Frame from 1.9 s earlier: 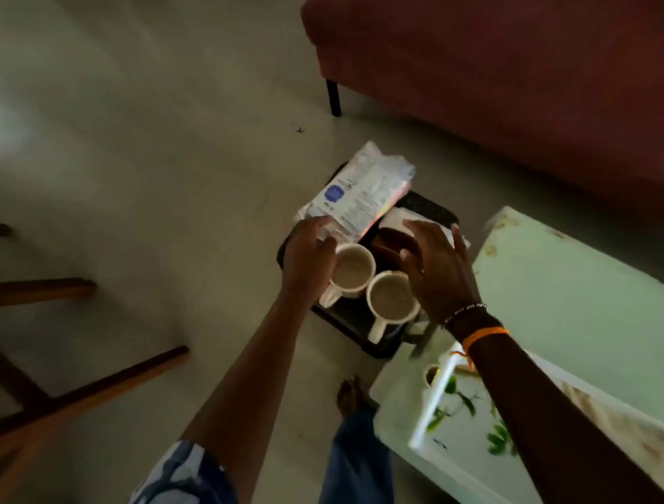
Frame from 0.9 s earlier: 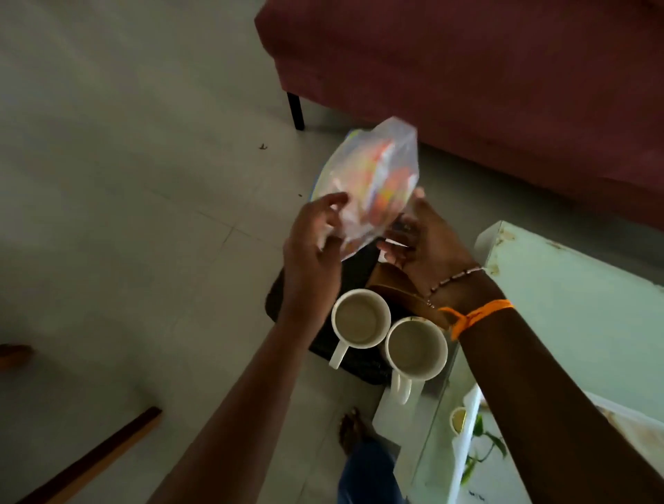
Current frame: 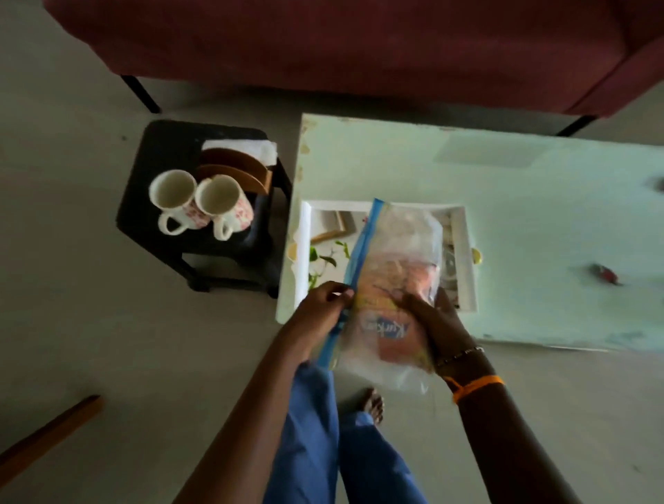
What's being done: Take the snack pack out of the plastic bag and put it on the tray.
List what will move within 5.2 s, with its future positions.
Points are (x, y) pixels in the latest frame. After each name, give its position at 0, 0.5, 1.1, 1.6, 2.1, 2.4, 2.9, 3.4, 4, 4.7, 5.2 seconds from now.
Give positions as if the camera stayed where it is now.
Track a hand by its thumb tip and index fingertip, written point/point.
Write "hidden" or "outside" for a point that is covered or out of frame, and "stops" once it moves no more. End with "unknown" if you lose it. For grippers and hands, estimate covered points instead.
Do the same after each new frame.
clear zip bag with blue seal: (386, 296) (383, 275) (380, 252) (374, 296) (401, 289) (406, 282) (416, 289) (411, 287) (377, 293) (409, 276) (412, 273)
orange Kurkure snack pack: hidden hidden hidden hidden hidden (492, 273) (499, 296) (463, 287) stops
orange Kurkure snack pack: hidden hidden hidden hidden hidden hidden hidden hidden (339, 283) (475, 256) (470, 242)
left hand: (350, 290)/(356, 294) (384, 282)/(396, 282) (329, 239)/(330, 241) (330, 277)/(328, 275) (380, 273)/(375, 258) (414, 275)/(429, 256) (412, 298)/(419, 250) (403, 311)/(411, 253) (328, 311)/(320, 259) (413, 292)/(423, 239) unknown
right hand: (391, 299)/(399, 279) (384, 266)/(381, 276) (444, 262)/(453, 242) (320, 256)/(320, 248) (368, 260)/(371, 234) (505, 287)/(508, 252) (507, 302)/(513, 294) (500, 309)/(501, 291) (335, 275)/(326, 273) (491, 268)/(491, 255) unknown

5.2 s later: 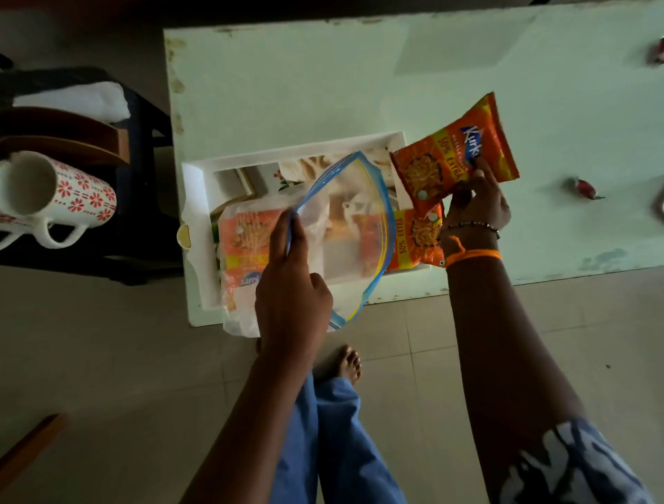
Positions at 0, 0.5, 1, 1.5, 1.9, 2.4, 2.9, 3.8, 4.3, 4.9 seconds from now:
clear zip bag with blue seal: (306, 256) (312, 251) (286, 287) (157, 389) (156, 380) (187, 322) (193, 314) (171, 345) (155, 367) (175, 303)
orange Kurkure snack pack: (405, 183) (404, 167) stops
orange Kurkure snack pack: hidden hidden hidden hidden hidden (264, 280) (345, 253) (326, 264) stops
orange Kurkure snack pack: hidden hidden hidden hidden hidden (140, 342) (151, 337) (186, 321) (204, 313) (333, 221)

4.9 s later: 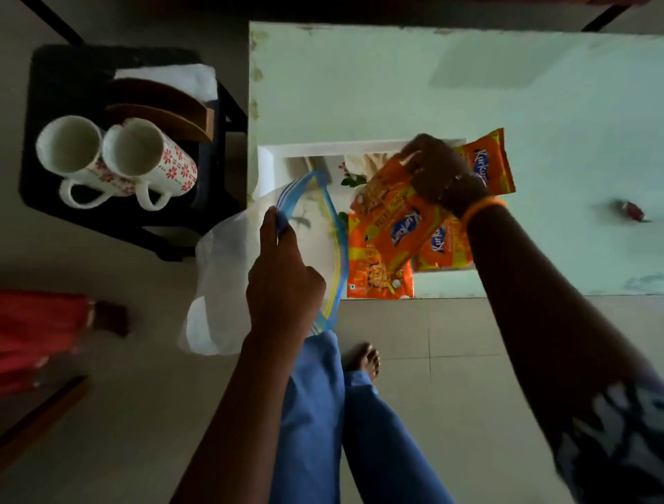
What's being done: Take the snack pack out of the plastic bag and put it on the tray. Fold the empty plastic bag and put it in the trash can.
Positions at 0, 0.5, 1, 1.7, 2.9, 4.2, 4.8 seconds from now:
clear zip bag with blue seal: (268, 268) (248, 235) (256, 230) (323, 235) outside outside outside
orange Kurkure snack pack: (399, 213) (379, 145) (376, 151) (386, 152) stops
left hand: (295, 269)/(278, 202) (284, 234)/(275, 177) (291, 227)/(282, 175) (379, 213)/(353, 157) (640, 288)/outside outside outside
right hand: (415, 173)/(402, 155) (337, 150)/(338, 159) (361, 190)/(341, 177) (336, 296)/(345, 261) outside outside outside

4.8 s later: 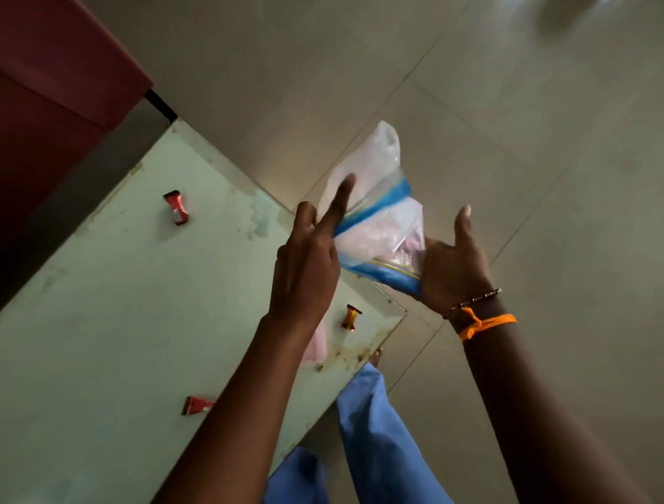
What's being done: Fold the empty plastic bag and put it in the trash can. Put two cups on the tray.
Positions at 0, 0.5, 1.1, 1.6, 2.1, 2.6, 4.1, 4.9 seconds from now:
clear zip bag with blue seal: (376, 213) (404, 202) (347, 214) (347, 214) hidden hidden hidden hidden
left hand: (322, 234)/(344, 168) (375, 242)/(373, 206) (334, 224)/(345, 214) (254, 261)/(253, 238) outside outside outside outside
right hand: (460, 207)/(385, 214) (434, 206)/(442, 193) (392, 244)/(385, 239) (280, 239)/(271, 233) (99, 490)/(75, 503) outside outside outside

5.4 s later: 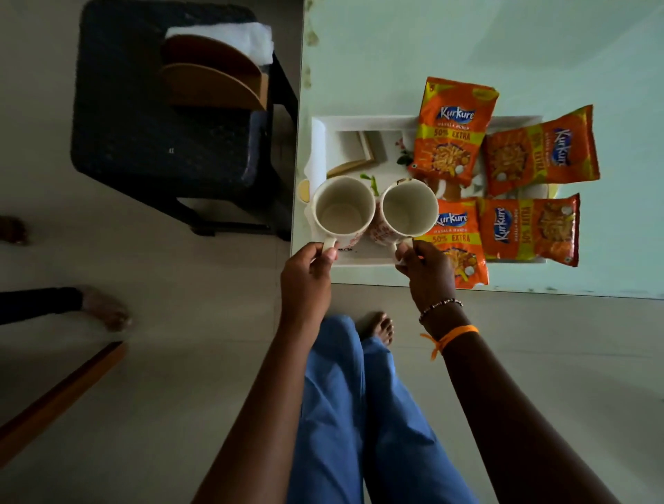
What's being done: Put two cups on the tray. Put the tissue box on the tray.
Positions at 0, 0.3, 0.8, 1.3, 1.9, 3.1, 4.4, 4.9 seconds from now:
white mug with red flowers: (342, 210) (353, 220) (353, 223) stops
brown wooden tissue holder: (215, 73) (215, 73) (215, 73) (215, 73) (206, 77) (359, 172) hidden (380, 193)
folded white tissues: (222, 38) (222, 38) (222, 38) (222, 38) (222, 38) (222, 38) (216, 41) (278, 64)
left hand: (332, 246)/(336, 257) (342, 255)/(345, 261) (343, 256)/(343, 255) (231, 168)/(231, 152) (179, 113)/(156, 89) (331, 178)/(331, 166) (182, 73)/(168, 63) (239, 90)/(237, 85)
right hand: (400, 245)/(395, 255) (402, 251)/(403, 262) (415, 243)/(419, 251) (296, 136)/(294, 140) (218, 79)/(224, 40) (383, 177)/(389, 143) (240, 43)/(263, 60) (316, 84)/(318, 56)

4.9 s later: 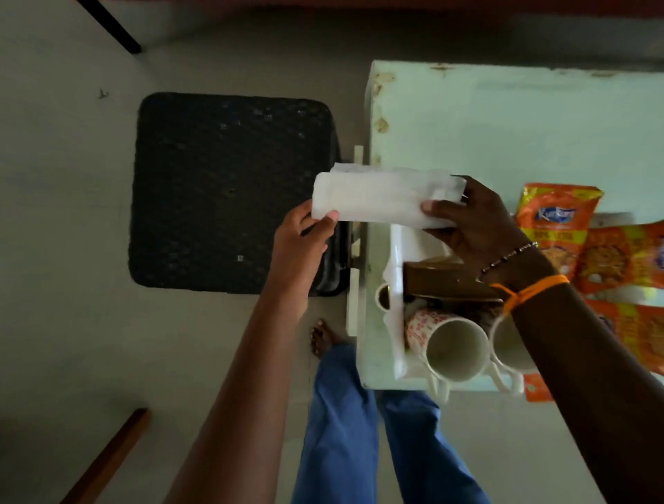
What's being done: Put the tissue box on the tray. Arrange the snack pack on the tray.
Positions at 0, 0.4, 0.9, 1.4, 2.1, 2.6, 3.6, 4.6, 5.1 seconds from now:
orange Kurkure snack pack: (633, 335) (633, 335) (633, 335) (633, 335) (633, 335) (633, 335) (630, 322) (633, 322) outside
orange Kurkure snack pack: (625, 258) (625, 258) (625, 258) (625, 258) (635, 250) (645, 242) outside (660, 259) outside
orange Kurkure snack pack: (539, 382) (539, 382) (539, 382) (539, 382) (539, 382) (539, 382) (568, 336) (547, 335) (622, 297)
orange Kurkure snack pack: (554, 227) (554, 227) (554, 227) (554, 227) (564, 220) (566, 224) (570, 227) (553, 221) (641, 180)
white mug with red flowers: (448, 345) (448, 345) (448, 345) (448, 345) (448, 345) (448, 345) (448, 345) (438, 338) (525, 283)
white mug with red flowers: (514, 341) (514, 341) (514, 341) (514, 341) (514, 341) (514, 341) (514, 341) (512, 335) (607, 283)
brown wooden tissue holder: (446, 282) (446, 282) (446, 282) (446, 282) (446, 282) (446, 282) (446, 282) (434, 262) (502, 218)
folded white tissues: (386, 196) (497, 278) (482, 294) (509, 294) (509, 294) (509, 294) (509, 294) (488, 299) (593, 239)
white printed serving tray: (524, 296) (524, 296) (524, 296) (524, 296) (524, 296) (524, 296) (524, 296) (513, 292) (594, 251)
left hand: (332, 213)/(321, 198) (431, 291)/(424, 274) (432, 295)/(408, 267) (518, 242)/(526, 235) (563, 276)/(571, 243) (577, 311)/(581, 261) (600, 396)/(611, 353) (403, 368)/(398, 347) (480, 324)/(480, 313)
right hand: (418, 207)/(428, 184) (527, 280)/(530, 257) (517, 287)/(517, 267) (570, 294)/(561, 274) (602, 277)/(607, 249) (610, 274)/(618, 245) (625, 346)/(624, 320) (621, 365)/(627, 346) outside

